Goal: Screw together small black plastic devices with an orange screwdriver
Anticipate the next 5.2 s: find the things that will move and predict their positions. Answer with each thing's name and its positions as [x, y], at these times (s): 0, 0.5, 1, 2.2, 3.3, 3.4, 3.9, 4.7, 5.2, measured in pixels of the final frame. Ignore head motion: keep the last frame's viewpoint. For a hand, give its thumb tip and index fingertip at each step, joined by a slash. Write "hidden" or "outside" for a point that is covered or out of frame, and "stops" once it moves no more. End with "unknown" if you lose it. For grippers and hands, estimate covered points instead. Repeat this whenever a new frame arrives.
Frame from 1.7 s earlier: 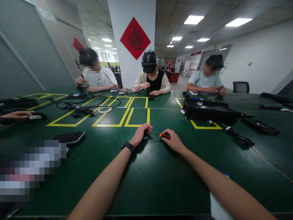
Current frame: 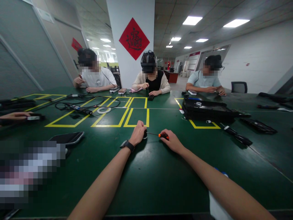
left hand: [144, 127]/[144, 127] [146, 126]/[147, 130] [146, 126]/[148, 130] [145, 126]/[150, 132] stops
right hand: [161, 138]/[160, 135] [163, 135]/[160, 136] [163, 135]/[160, 136] [162, 136]/[160, 135] [164, 134]/[161, 134] [165, 132]/[160, 132] stops

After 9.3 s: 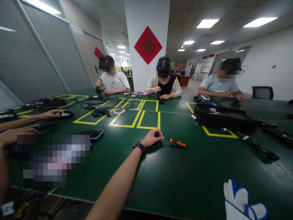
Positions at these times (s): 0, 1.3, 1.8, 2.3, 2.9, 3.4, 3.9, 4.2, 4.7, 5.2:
left hand: [164, 138]/[162, 136] [164, 138]/[161, 137] [164, 138]/[161, 137] [163, 137]/[161, 137] [164, 135]/[162, 136] [158, 128]/[162, 134] stops

